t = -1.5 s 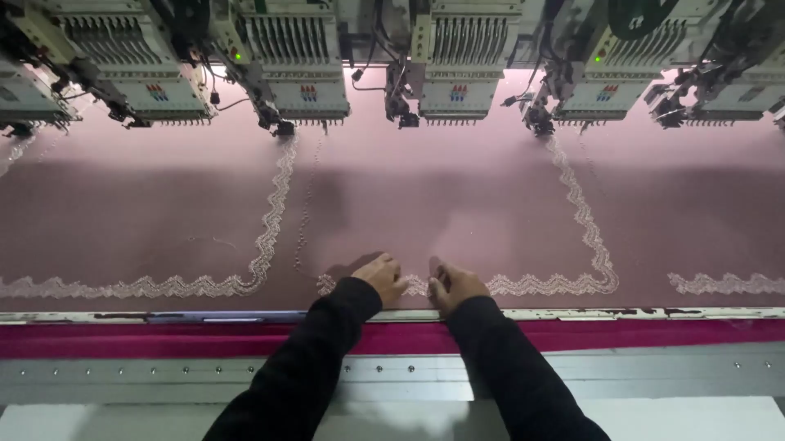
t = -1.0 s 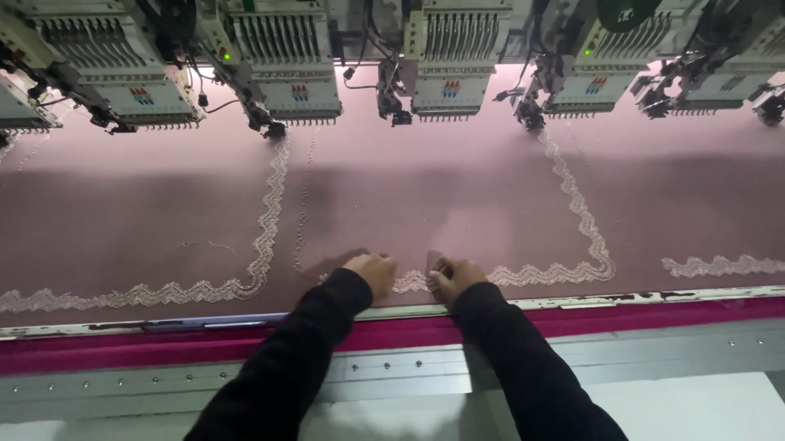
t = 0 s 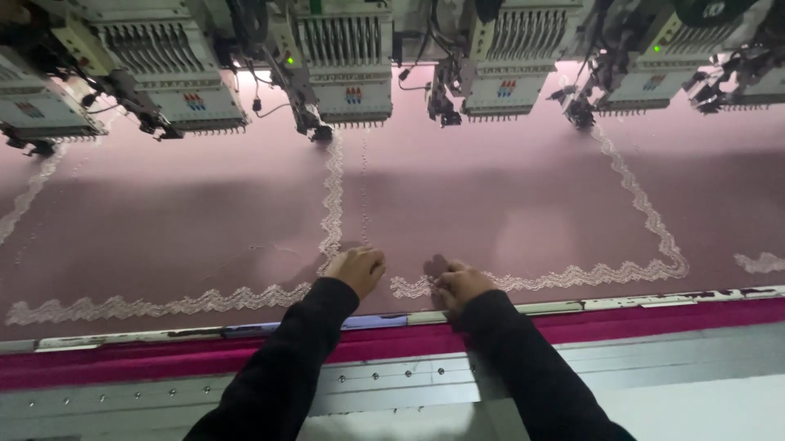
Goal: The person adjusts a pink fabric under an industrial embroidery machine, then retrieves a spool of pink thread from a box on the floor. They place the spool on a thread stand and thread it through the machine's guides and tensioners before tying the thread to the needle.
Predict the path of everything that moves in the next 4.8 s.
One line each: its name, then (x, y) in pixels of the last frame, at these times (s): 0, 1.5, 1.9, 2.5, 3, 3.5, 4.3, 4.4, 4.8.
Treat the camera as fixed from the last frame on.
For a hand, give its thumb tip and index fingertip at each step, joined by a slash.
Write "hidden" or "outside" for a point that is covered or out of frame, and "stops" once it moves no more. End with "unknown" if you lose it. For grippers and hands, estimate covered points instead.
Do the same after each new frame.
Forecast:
left hand: (382, 266)/(376, 269) (369, 236)/(372, 244) (375, 277)/(375, 273) (392, 288)/(382, 278) (418, 296)/(404, 294) (415, 274)/(409, 282) (344, 246)/(339, 250) (366, 255)/(365, 256) (437, 280)/(439, 274)
right hand: (440, 292)/(438, 287) (454, 285)/(452, 272) (478, 279)/(474, 268) (488, 277)/(483, 268) (466, 273)/(468, 269) (462, 276)/(462, 269) (480, 279)/(478, 268) (476, 275)/(472, 262) (482, 283)/(472, 278)

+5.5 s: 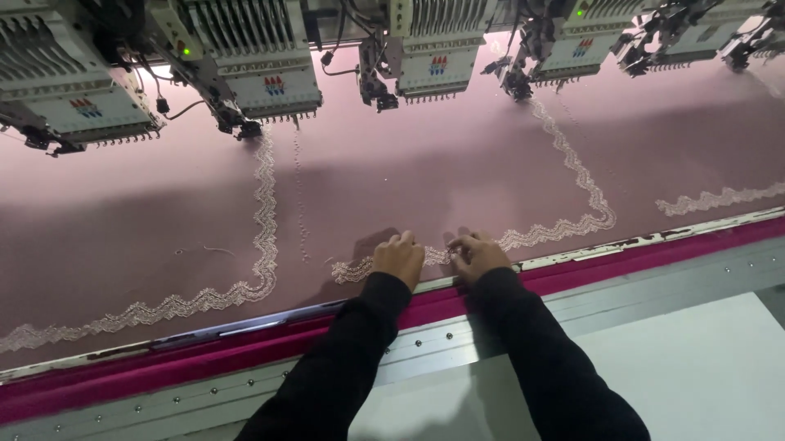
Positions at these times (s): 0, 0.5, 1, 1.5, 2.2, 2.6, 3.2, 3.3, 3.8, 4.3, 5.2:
left hand: (416, 260)/(414, 260) (420, 256)/(409, 255) (430, 257)/(420, 253) (371, 255)/(366, 254) (376, 269)/(366, 268) (374, 267)/(364, 267) (371, 270)/(362, 270) (370, 269)/(361, 269) (369, 269)/(360, 268) (359, 264)/(350, 263) (353, 257)/(346, 258)
right hand: (452, 258)/(451, 247) (445, 257)/(446, 250) (443, 265)/(441, 255) (449, 270)/(440, 258) (440, 261)/(443, 248) (454, 248)/(450, 233) (440, 243)/(442, 239) (440, 243)/(442, 239) (434, 244)/(435, 245) (438, 251)/(437, 245) (459, 236)/(460, 230)

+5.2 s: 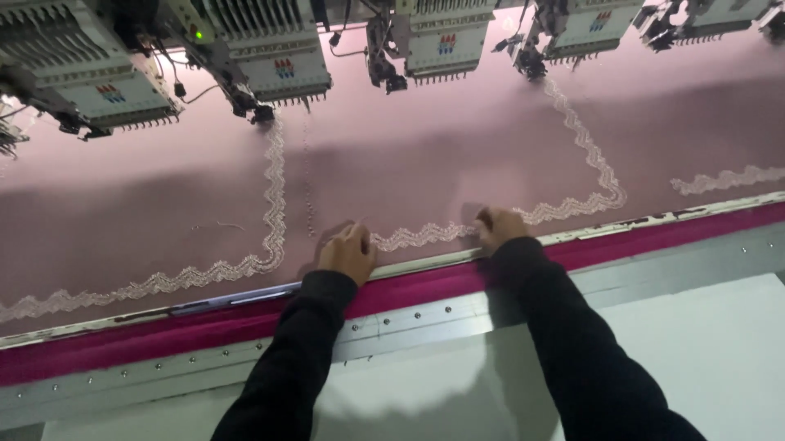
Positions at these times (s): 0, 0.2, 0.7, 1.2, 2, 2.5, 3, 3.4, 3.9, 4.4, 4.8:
loose pale pink thread: (221, 224) (221, 224) (221, 224) (221, 224) (221, 224) (221, 224) (202, 249) (168, 240) (177, 276) (50, 267) (15, 264)
left hand: (370, 244)/(363, 245) (368, 241)/(361, 243) (319, 214)/(319, 206) (304, 243)/(299, 267) (251, 252)/(242, 251) (238, 240)/(237, 238) (246, 247)/(245, 242) (219, 226)/(220, 227) (245, 247)/(248, 245) (211, 213)/(202, 225) (205, 205)/(196, 209)
right hand: (477, 225)/(478, 220) (433, 229)/(438, 227) (333, 250)/(333, 248) (308, 254)/(300, 213) (326, 270)/(320, 245) (327, 269)/(325, 245) (324, 275)/(326, 262) (327, 276)/(330, 262) (299, 258)/(282, 225) (329, 220)/(327, 227) (296, 230)/(289, 197)

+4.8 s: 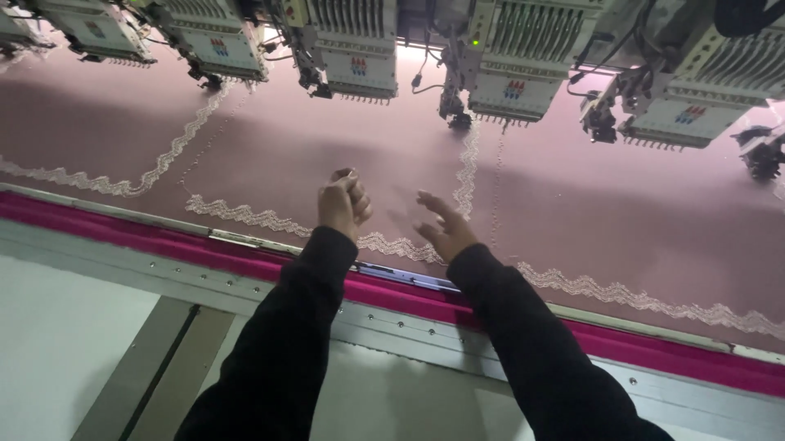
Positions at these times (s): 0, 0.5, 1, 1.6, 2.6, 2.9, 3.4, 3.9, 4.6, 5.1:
loose pale pink thread: (351, 173) (313, 197) (294, 187) (323, 232) (328, 219) (359, 216) (416, 216) (454, 227) (493, 238) (447, 220)
left hand: (357, 174)/(351, 175) (322, 195)/(315, 200) (302, 189)/(303, 185) (322, 242)/(323, 234) (334, 238)/(334, 237) (366, 230)/(361, 226) (404, 211)/(407, 206) (435, 213)/(435, 218) (433, 230)/(432, 244) (437, 213)/(433, 222)
right hand: (415, 225)/(420, 193) (431, 231)/(427, 230) (421, 248)/(414, 216) (391, 262)/(388, 256) (396, 267)/(387, 254) (382, 259)/(378, 237) (417, 217)/(415, 231) (495, 256)/(498, 245) (483, 239)/(483, 243) (442, 233)/(440, 223)

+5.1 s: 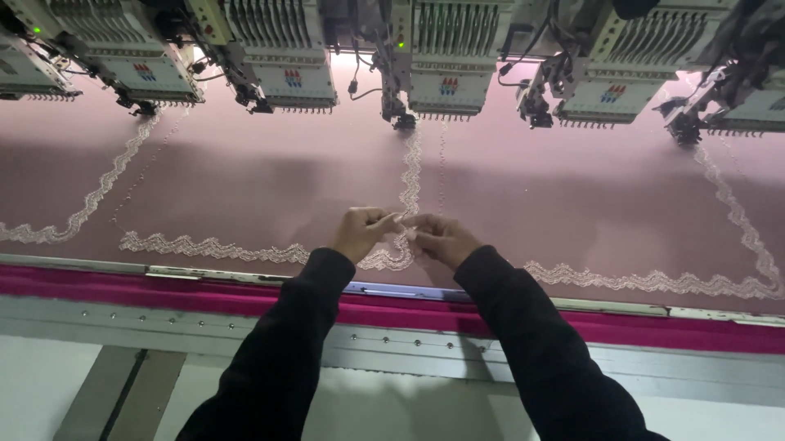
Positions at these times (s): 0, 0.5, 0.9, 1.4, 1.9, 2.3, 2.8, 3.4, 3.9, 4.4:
loose pale pink thread: (406, 225) (403, 219) (401, 218) (391, 222) (395, 219) (400, 237) (449, 235) (534, 275) (529, 297) (514, 321)
left hand: (401, 216)/(398, 225) (399, 247)/(394, 209) (389, 215)/(392, 215) (390, 212)/(390, 211) (394, 220)/(394, 234) (402, 229)/(396, 241) (429, 214)/(429, 229) (470, 256)/(468, 259) (419, 293)/(413, 283) (380, 326)/(374, 308)
right hand: (409, 236)/(405, 226) (400, 220)/(400, 226) (410, 217)/(415, 221) (392, 229)/(390, 231) (400, 220)/(396, 221) (397, 246)/(405, 246) (453, 237)/(453, 239) (532, 283)/(532, 283) (536, 300)/(536, 297) (522, 320)/(517, 317)

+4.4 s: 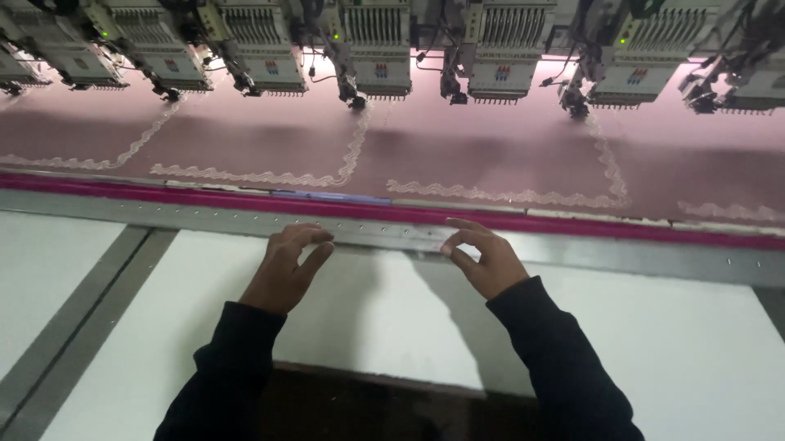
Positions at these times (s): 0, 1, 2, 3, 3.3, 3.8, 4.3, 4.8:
left hand: (331, 246)/(331, 240) (243, 372)/(254, 346) outside outside outside (87, 204)/(107, 192) (195, 168)/(204, 159) (252, 172)/(263, 170)
right hand: (445, 247)/(444, 248) (412, 409)/(413, 378) outside outside (89, 277)/(103, 253) (187, 246)/(198, 229) (271, 196)/(275, 178) (326, 194)/(330, 187)

